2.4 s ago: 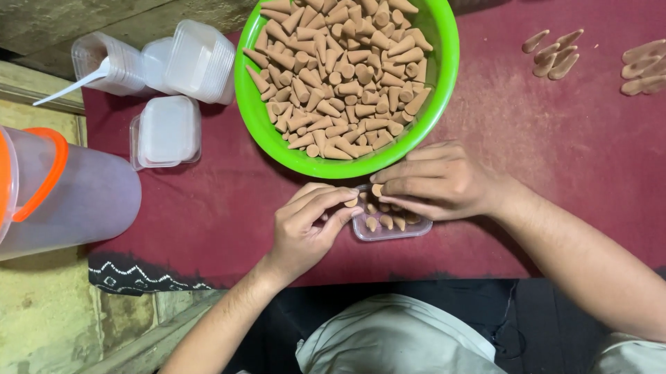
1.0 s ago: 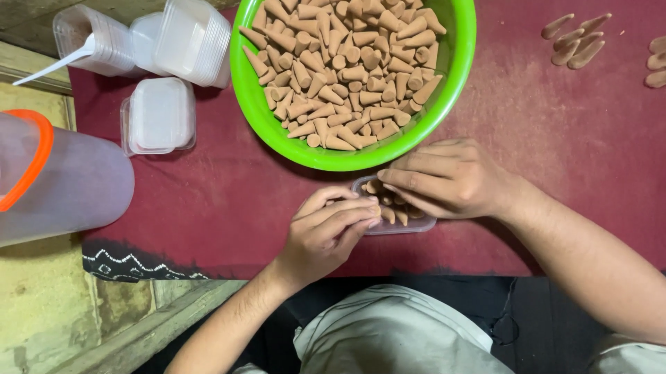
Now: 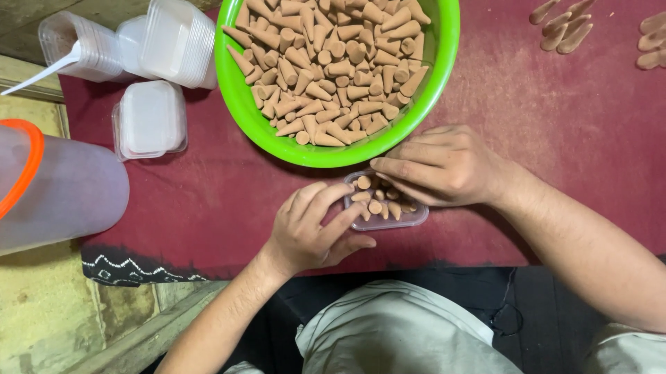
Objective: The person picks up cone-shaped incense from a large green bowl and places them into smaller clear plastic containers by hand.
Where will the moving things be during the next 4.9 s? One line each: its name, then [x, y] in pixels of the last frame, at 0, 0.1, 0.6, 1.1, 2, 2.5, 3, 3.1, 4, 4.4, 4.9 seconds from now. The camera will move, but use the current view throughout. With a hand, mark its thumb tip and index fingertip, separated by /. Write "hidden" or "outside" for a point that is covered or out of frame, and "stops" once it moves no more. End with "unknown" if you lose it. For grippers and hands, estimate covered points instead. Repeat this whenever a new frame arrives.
tan incense cone: [374, 207] [374, 208] [368, 205] [366, 198] [365, 207] [365, 192] [368, 203] stops
left hand: [376, 243]/[365, 203] [380, 254]/[371, 208] [376, 253]/[365, 206] [361, 209]/[364, 207] [359, 215]/[351, 204] [357, 202]/[355, 186] [321, 218]/[319, 203] [320, 218]/[319, 202] [327, 221]/[323, 203] [334, 221]/[328, 202] [336, 220]/[331, 199]
right hand: [388, 174]/[376, 167] [388, 174]/[377, 167] [389, 173]/[378, 166] [392, 174]/[380, 166] [379, 211]/[375, 189] [377, 196]/[374, 188] [376, 214]/[374, 205] [371, 212]/[376, 205] [397, 137]/[400, 135] [422, 89]/[424, 88] [409, 116]/[409, 97]

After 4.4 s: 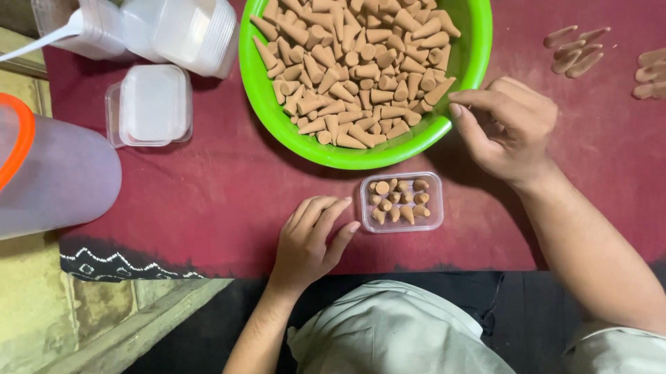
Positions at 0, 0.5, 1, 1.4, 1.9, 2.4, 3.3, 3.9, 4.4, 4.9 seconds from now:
tan incense cone: hidden hidden hidden hidden [372, 108] [399, 204] [408, 209] [407, 208] [394, 214] [394, 214]
left hand: [355, 223]/[348, 203] [356, 222]/[351, 200] [348, 219]/[352, 210] [360, 104]/[356, 92] [384, 111]/[377, 107] [402, 203]/[412, 207] [422, 207]/[409, 219] [421, 208]/[412, 212] [394, 217]/[413, 197] [390, 72]/[391, 43]
right hand: [453, 100]/[454, 100] [441, 125]/[441, 107] [444, 134]/[436, 111] [440, 131]/[433, 110] stops

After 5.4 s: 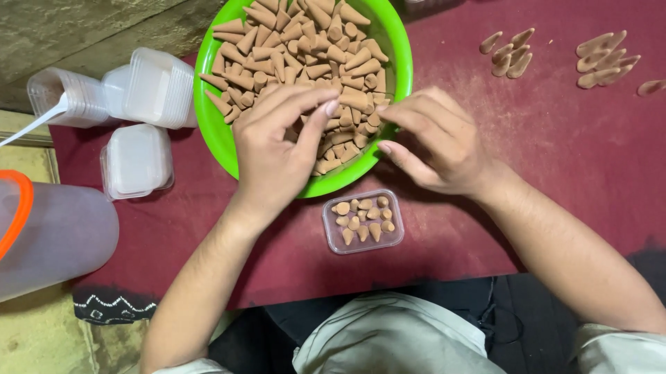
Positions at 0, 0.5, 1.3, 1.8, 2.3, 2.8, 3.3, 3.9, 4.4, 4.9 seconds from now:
tan incense cone: [354, 100] [363, 177] [368, 197] [362, 215] [361, 221] [355, 212] [350, 212] stops
left hand: [333, 104]/[337, 95] [336, 191]/[337, 185] [356, 267]/[347, 214] [359, 267]/[348, 220] [360, 264]/[340, 222] [354, 261]/[336, 222] [355, 264]/[335, 220] [354, 264]/[335, 222] [317, 248]/[309, 212] [288, 241]/[289, 205]
right hand: [379, 143]/[381, 115] [369, 181]/[371, 161] [368, 200]/[365, 192] [356, 220]/[360, 222] [354, 230]/[353, 222] [354, 218]/[353, 214] [352, 219]/[349, 213] [360, 215]/[345, 211] [386, 148]/[377, 140] [525, 12]/[522, 11]

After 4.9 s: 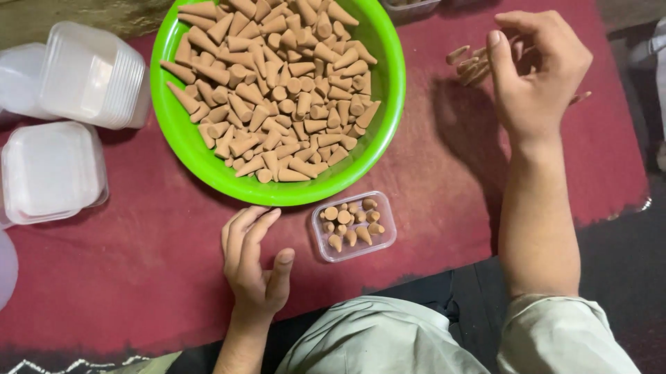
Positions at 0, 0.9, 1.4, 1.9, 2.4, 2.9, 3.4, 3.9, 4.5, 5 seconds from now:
tan incense cone: hidden hidden [386, 179] [330, 230] [329, 225] [332, 224] [332, 229] [335, 221] [336, 223] [339, 231]
left hand: [285, 253]/[276, 213] [325, 271]/[317, 233] [333, 270]/[314, 233] [334, 273]/[313, 234] [322, 269]/[303, 233] [320, 270]/[300, 231] [295, 265]/[290, 230] [324, 279]/[316, 232] [327, 281]/[323, 228] [331, 282]/[328, 226]

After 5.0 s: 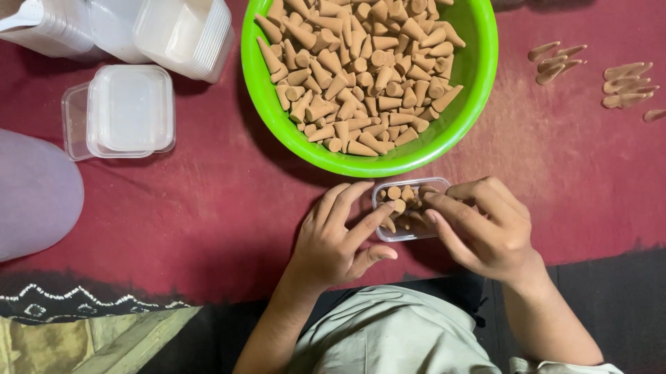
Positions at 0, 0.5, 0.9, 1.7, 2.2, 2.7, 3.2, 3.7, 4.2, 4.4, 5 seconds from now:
small clear plastic container: [412, 209] [412, 209] [412, 209] [416, 216] [429, 224] stops
tan incense cone: [399, 206] [399, 206] [399, 206] [399, 206] [399, 206] hidden hidden hidden hidden hidden [407, 222]
tan incense cone: hidden hidden hidden [442, 240] [454, 251] [474, 250] [483, 250] [479, 246] [476, 243] [478, 242] [469, 244]
left hand: [395, 261]/[395, 205] [382, 260]/[380, 207] [397, 272]/[400, 212] [382, 232]/[400, 213] [420, 297]/[416, 241] [413, 236]/[409, 233] [407, 227]/[410, 231] [421, 222]/[417, 234] [415, 231]/[409, 234] [416, 226]/[410, 228] [393, 215]/[408, 219]
right hand: [431, 208]/[424, 198] [382, 160]/[384, 146] [377, 150]/[386, 133] [438, 247]/[448, 237] [455, 257]/[468, 249] [481, 254]/[495, 247] [489, 253]/[504, 248] [485, 250]/[499, 242] [483, 247]/[497, 239] [486, 247]/[499, 237] [474, 246]/[488, 240]

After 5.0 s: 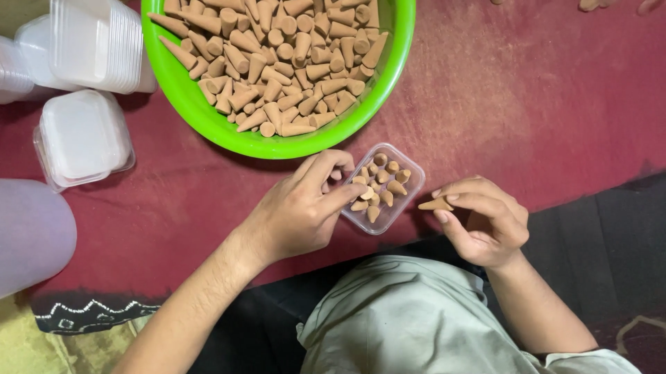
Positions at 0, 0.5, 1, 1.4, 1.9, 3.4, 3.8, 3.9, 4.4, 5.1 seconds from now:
tan incense cone: [366, 193] [363, 204] [359, 209] [362, 208] [369, 207] stops
tan incense cone: [436, 205] [379, 219] [369, 228] [363, 225] [369, 223] stops
tan incense cone: hidden hidden hidden hidden hidden outside outside outside [504, 44] [362, 188]
left hand: [345, 190]/[361, 191] [333, 204]/[357, 205] [328, 209]/[354, 210] [329, 209]/[358, 208] [335, 210]/[364, 204] [295, 201]/[301, 188] [296, 201]/[301, 190] [295, 201]/[301, 190] [295, 201]/[299, 188] [301, 201]/[304, 188]
right hand: [437, 207]/[450, 198] [382, 229]/[377, 225] [366, 234]/[363, 233] [361, 235]/[360, 233] [380, 244]/[375, 230] outside/[532, 9] [496, 1]/outside outside [510, 43]/[523, 48] [379, 203]/[371, 205]

